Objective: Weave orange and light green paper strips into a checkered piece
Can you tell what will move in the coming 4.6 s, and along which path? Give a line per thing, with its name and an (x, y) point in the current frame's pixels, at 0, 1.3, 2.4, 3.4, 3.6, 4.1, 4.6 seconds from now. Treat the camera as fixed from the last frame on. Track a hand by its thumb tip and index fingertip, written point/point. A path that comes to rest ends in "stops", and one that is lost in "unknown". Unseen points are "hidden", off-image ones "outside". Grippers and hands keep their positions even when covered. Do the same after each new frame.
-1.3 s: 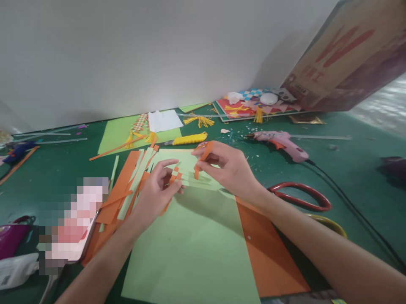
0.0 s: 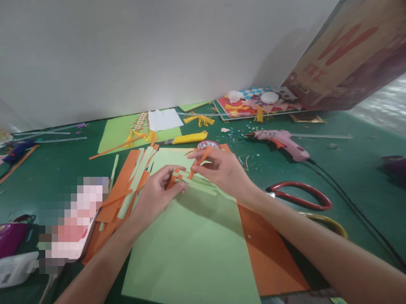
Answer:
orange and light green woven paper piece: (183, 177) (182, 174) (189, 157) (186, 175) (183, 176) stops
left hand: (186, 181)/(185, 172) (189, 184)/(188, 170) (190, 186)/(184, 170) (184, 180)/(189, 193) (182, 180)/(186, 190) (179, 177)/(183, 170) (179, 169)/(179, 187)
right hand: (193, 166)/(187, 161) (186, 172)/(183, 166) (200, 162)/(214, 174) (190, 173)/(193, 174) (190, 175)/(191, 181) (192, 174)/(188, 181) (192, 178)/(198, 191)

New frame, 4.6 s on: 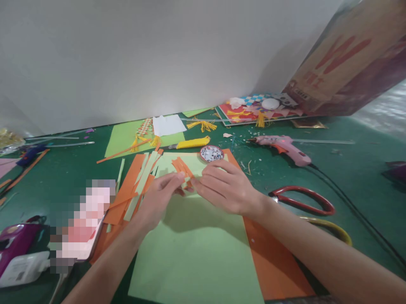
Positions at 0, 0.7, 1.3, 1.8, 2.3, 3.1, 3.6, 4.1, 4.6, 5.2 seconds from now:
orange and light green woven paper piece: (187, 178) (188, 176) (181, 173) (175, 167) (173, 164) (173, 166) stops
left hand: (185, 173)/(184, 190) (190, 185)/(191, 195) (189, 177)/(186, 185) (176, 167)/(175, 175) (174, 166)/(169, 172) (174, 166)/(171, 171) (174, 167)/(173, 170) (175, 168)/(173, 174) (174, 167)/(172, 171) (176, 167)/(173, 171)
right hand: (197, 181)/(203, 194) (193, 174)/(196, 179) (192, 176)/(197, 188) (187, 177)/(196, 186) (190, 172)/(197, 181) (191, 173)/(193, 181) (191, 173)/(192, 181) (194, 169)/(197, 176) (193, 170)/(197, 177) (193, 165)/(201, 175)

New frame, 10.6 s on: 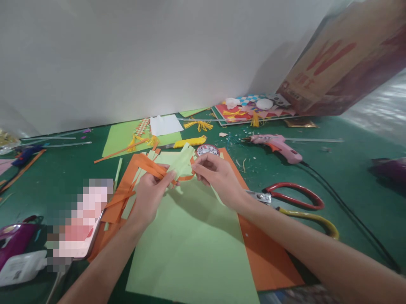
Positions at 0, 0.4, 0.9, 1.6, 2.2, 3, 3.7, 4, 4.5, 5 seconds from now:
left hand: (177, 170)/(171, 174) (178, 171)/(171, 170) (182, 174)/(180, 173) (185, 175)/(182, 174) (184, 173)/(182, 176) (176, 168)/(174, 167) (179, 170)/(178, 171) (182, 173)/(181, 170) (183, 173)/(183, 174) (182, 172)/(181, 175)
right hand: (190, 164)/(196, 167) (191, 165)/(193, 167) (189, 164)/(192, 169) (188, 167)/(196, 176) (189, 163)/(190, 163) (191, 174)/(187, 169) (195, 172)/(190, 168) (193, 188)/(185, 171) (191, 174)/(190, 173) (190, 166)/(197, 170)

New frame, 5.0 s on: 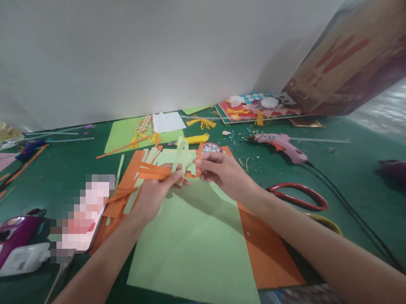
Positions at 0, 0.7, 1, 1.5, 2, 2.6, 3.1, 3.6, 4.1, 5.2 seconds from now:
left hand: (184, 168)/(183, 172) (188, 173)/(186, 180) (187, 170)/(187, 171) (182, 167)/(182, 165) (182, 167)/(181, 163) (182, 168)/(179, 162) (182, 168)/(181, 167) (183, 167)/(186, 168) (182, 167)/(179, 161) (182, 167)/(176, 159)

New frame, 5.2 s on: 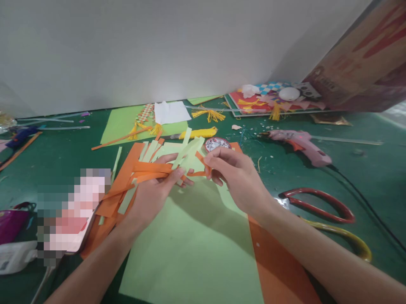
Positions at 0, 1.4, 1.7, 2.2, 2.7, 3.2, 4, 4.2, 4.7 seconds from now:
orange and light green woven paper piece: (178, 168) (178, 168) (178, 168) (183, 171) (183, 172) (185, 176) (191, 200) stops
left hand: (185, 165)/(178, 155) (187, 164)/(180, 154) (185, 165)/(180, 155) (187, 170)/(183, 162) (184, 167)/(184, 163) (185, 169)/(187, 176) (198, 193)/(195, 206) (199, 191)/(195, 203) (198, 197)/(194, 204)
right hand: (203, 159)/(210, 167) (204, 158)/(210, 168) (203, 159)/(209, 168) (198, 162)/(201, 167) (199, 168)/(200, 174) (197, 172)/(197, 172) (194, 187)/(199, 192) (194, 184)/(199, 192) (192, 177)/(197, 186)

